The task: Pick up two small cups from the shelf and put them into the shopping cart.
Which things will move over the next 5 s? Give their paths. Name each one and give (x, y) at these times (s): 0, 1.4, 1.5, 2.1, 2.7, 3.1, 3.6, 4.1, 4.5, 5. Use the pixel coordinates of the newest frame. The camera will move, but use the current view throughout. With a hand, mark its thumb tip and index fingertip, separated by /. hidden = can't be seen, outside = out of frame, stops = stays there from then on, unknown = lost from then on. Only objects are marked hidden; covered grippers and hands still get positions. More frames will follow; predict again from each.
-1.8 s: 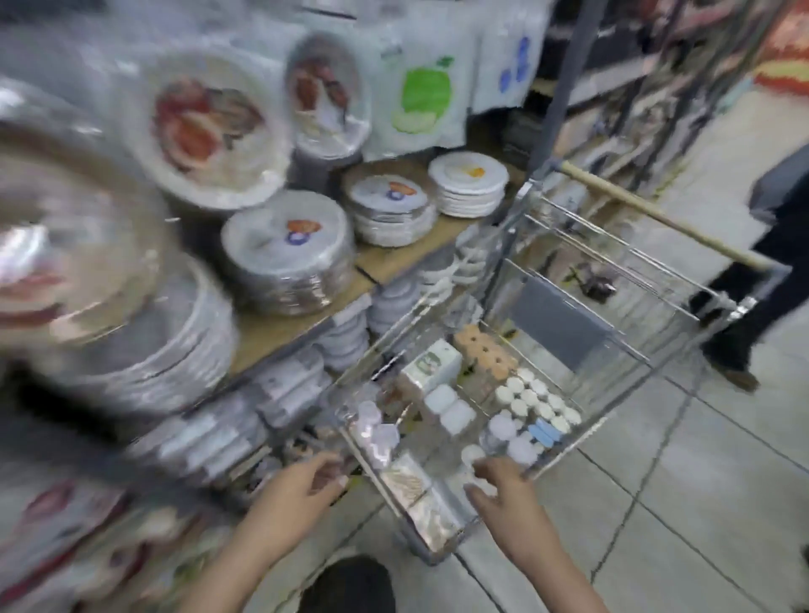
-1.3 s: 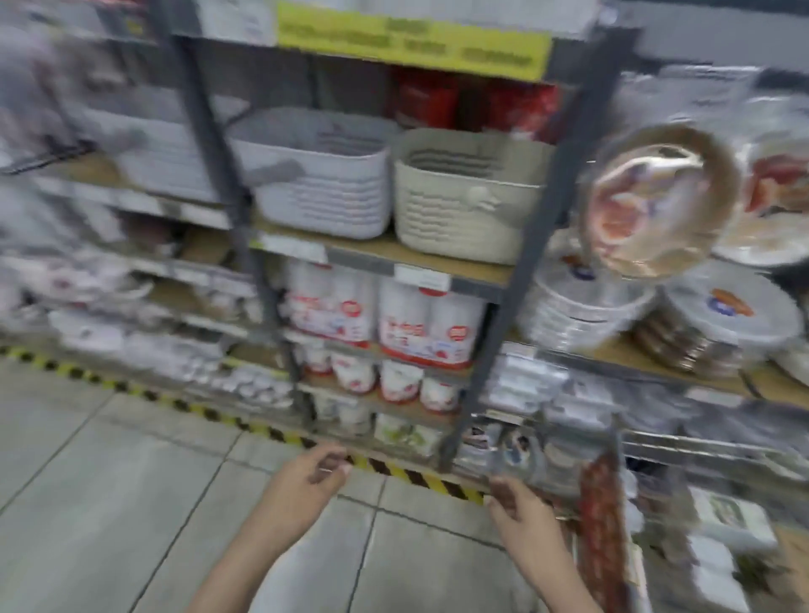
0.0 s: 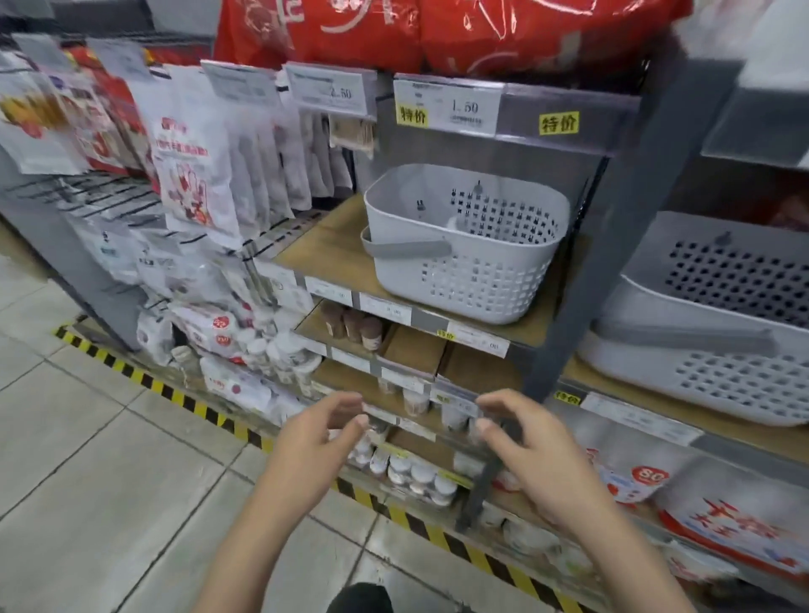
small translucent heart-shaped cup: hidden (434, 223) (434, 223) (455, 236) (434, 196) (421, 171) (463, 217) outside outside outside
small translucent heart-shaped cup: hidden (451, 272) (451, 272) (462, 272) (482, 210) (480, 196) (532, 263) outside hidden hidden
left hand: (366, 412)/(369, 393) (402, 226)/(381, 248) (419, 217)/(412, 229) (447, 256)/(459, 234) (443, 208)/(458, 175) (434, 203)/(436, 147) (459, 257)/(485, 202) outside outside outside
right hand: (476, 416)/(468, 397) (444, 266)/(463, 270) (444, 268)/(459, 273) (455, 260)/(468, 260) (475, 202)/(487, 189) (467, 212)/(489, 180) (504, 274)/(589, 252) outside unknown

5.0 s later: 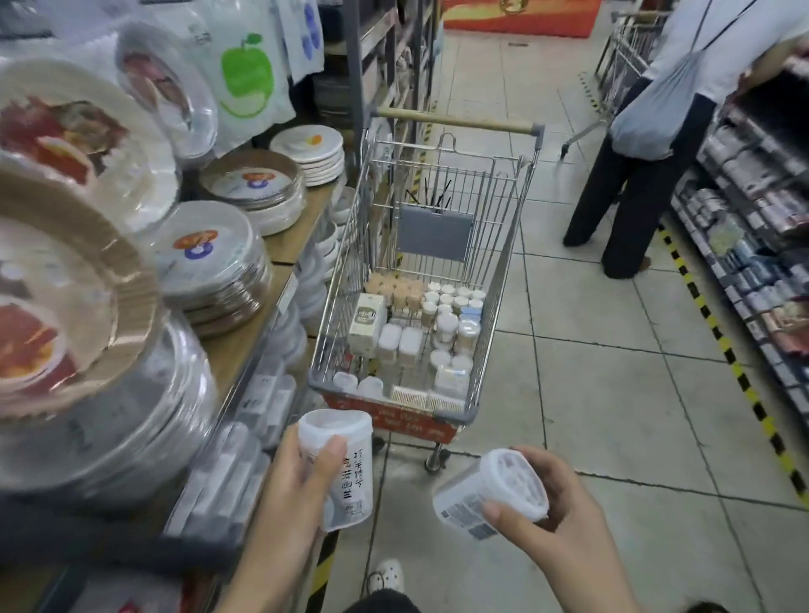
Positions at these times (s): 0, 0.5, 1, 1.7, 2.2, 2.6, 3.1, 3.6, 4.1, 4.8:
small translucent heart-shaped cup: (339, 465) (357, 331) (352, 332) (359, 365) (356, 365) (354, 362) (350, 366) (350, 366) (350, 366) hidden
small translucent heart-shaped cup: (490, 494) (478, 359) (406, 335) (376, 366) (372, 371) (372, 371) (372, 372) (372, 372) (372, 372) hidden
left hand: (355, 436)/(340, 417) (379, 325)/(349, 318) (365, 338)/(353, 319) (360, 368)/(354, 350) (352, 368)/(351, 348) (352, 368)/(349, 349) (364, 353)/(364, 353) (372, 399)/(369, 394) outside unknown
right hand: (473, 526)/(501, 465) (472, 371)/(483, 338) (399, 342)/(409, 326) (368, 370)/(379, 359) (368, 371)/(377, 360) (373, 374)/(379, 362) (405, 356)/(404, 353) (447, 380)/(440, 375) (401, 596)/(376, 591) unknown

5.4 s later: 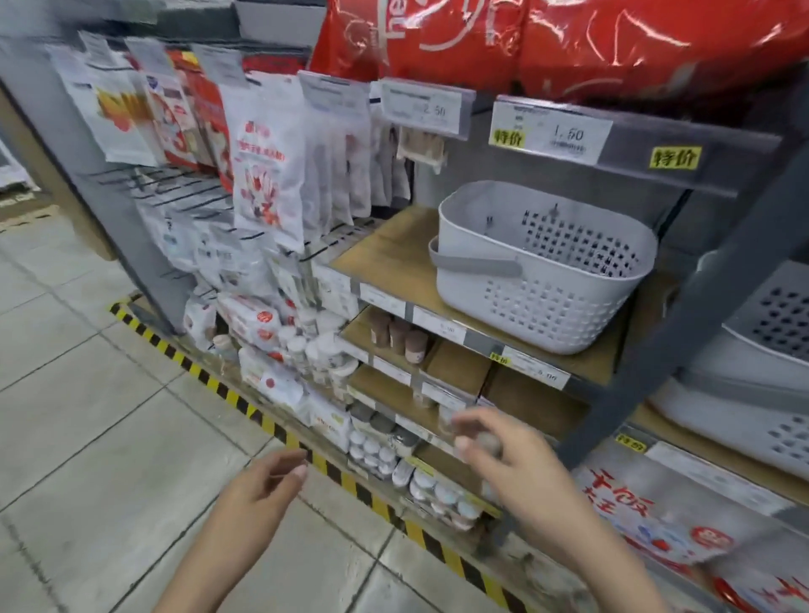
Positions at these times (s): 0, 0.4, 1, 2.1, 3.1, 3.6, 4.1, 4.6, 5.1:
small translucent heart-shaped cup: hidden hidden (451, 217) hidden (508, 216) (488, 206) (735, 366) outside outside
small translucent heart-shaped cup: hidden hidden (509, 271) (539, 263) (571, 223) (571, 232) outside hidden hidden
left hand: (306, 466)/(314, 454) (403, 267)/(415, 258) (473, 233)/(451, 249) (464, 276)/(473, 285) (504, 228)/(532, 203) (487, 239)/(515, 180) (738, 439)/(802, 395) outside outside
right hand: (452, 432)/(439, 415) (564, 245)/(555, 233) (523, 271)/(526, 291) (533, 279)/(544, 246) (550, 243)/(575, 199) (539, 243)/(574, 204) (783, 474)/outside unknown

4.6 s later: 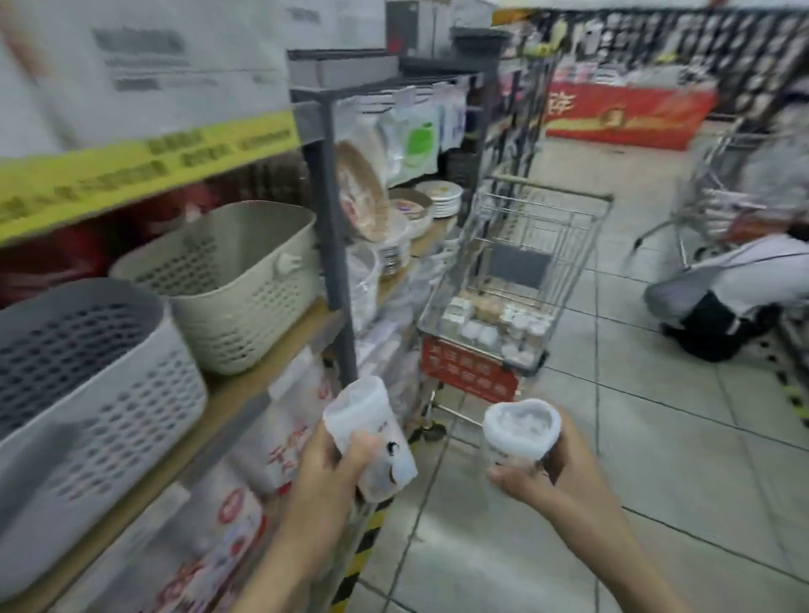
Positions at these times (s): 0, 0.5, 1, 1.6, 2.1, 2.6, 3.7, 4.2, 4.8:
small translucent heart-shaped cup: (370, 439) (422, 322) (463, 275) (458, 281) (450, 298) (452, 317) (450, 317) (453, 326) (452, 333)
small translucent heart-shaped cup: (520, 440) (517, 324) (522, 294) (496, 299) (482, 317) (472, 327) (461, 340) stops
left hand: (398, 434)/(376, 397) (432, 299)/(426, 310) (469, 266)/(463, 275) (454, 273)/(452, 280) (458, 306)/(451, 294) (447, 325)/(455, 311) (442, 324)/(453, 310) (442, 328)/(455, 319) (445, 338)/(445, 330)
right hand: (491, 480)/(508, 412) (500, 334)/(513, 307) (513, 291)/(519, 289) (487, 299)/(496, 294) (473, 315)/(484, 313) (463, 327)/(474, 321) (453, 343)/(461, 335) (455, 343)/(461, 338) (458, 345)/(463, 343)

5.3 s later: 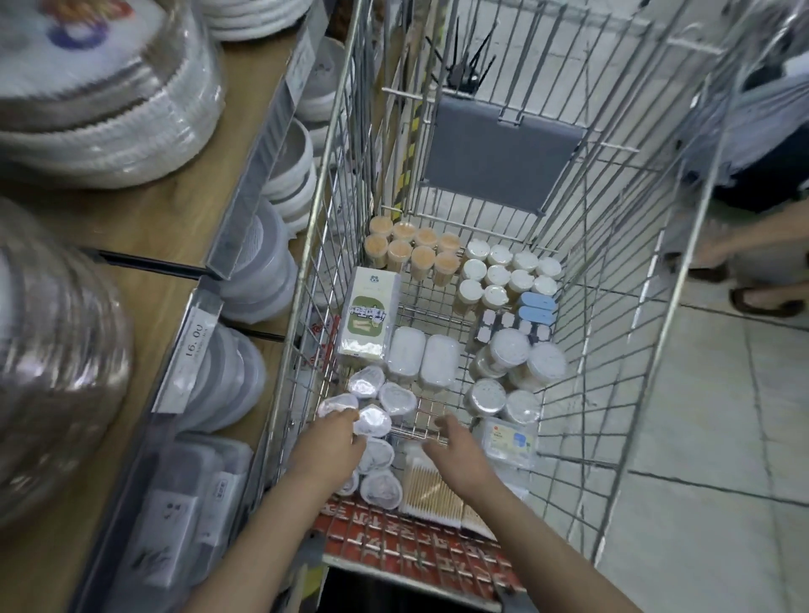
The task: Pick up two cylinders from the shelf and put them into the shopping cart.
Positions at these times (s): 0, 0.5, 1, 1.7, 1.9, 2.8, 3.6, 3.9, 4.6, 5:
labelled cotton swab cylinder with white lid: (503, 353) (503, 353) (503, 353) (503, 353) (503, 353) (468, 329) hidden hidden hidden hidden
clear cotton swab cylinder with white lid: (540, 367) (540, 367) (540, 367) (540, 367) (540, 367) (545, 337) hidden hidden hidden hidden
left hand: (362, 429)/(358, 415) (395, 483)/(394, 461) (414, 470)/(420, 457) (491, 373)/(485, 366) (477, 348)/(474, 342) (498, 343)/(463, 301) unknown
right hand: (426, 439)/(436, 416) (509, 548)/(507, 523) (544, 522)/(537, 499) (550, 327)/(546, 316) (527, 319)/(529, 312) (542, 362)/(556, 309) unknown

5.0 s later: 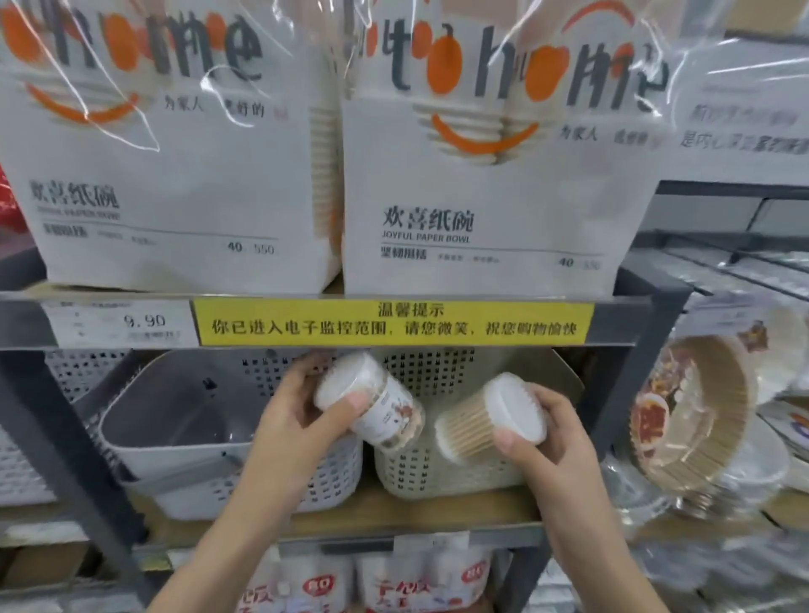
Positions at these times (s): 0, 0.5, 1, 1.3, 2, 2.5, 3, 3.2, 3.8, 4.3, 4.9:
labelled cotton swab cylinder with white lid: (372, 402) (417, 378) (445, 404) (466, 402) (468, 403) (467, 407) (466, 404) (466, 404) hidden hidden hidden
clear cotton swab cylinder with white lid: (490, 418) (474, 388) (496, 400) (499, 402) (499, 399) (499, 402) (506, 402) (510, 401) hidden hidden hidden
left hand: (373, 392)/(354, 349) (430, 380)/(427, 337) (456, 410)/(453, 385) (471, 412)/(461, 379) (480, 409)/(458, 407) (479, 411)/(453, 408) (462, 382)/(455, 361) (465, 425)/(460, 401) outside outside outside
right hand: (498, 442)/(508, 385) (460, 388)/(468, 353) (491, 409)/(502, 403) (508, 404)/(511, 404) (519, 394)/(518, 407) (506, 395)/(512, 408) (488, 384)/(490, 375) (522, 490)/(515, 459) outside outside outside

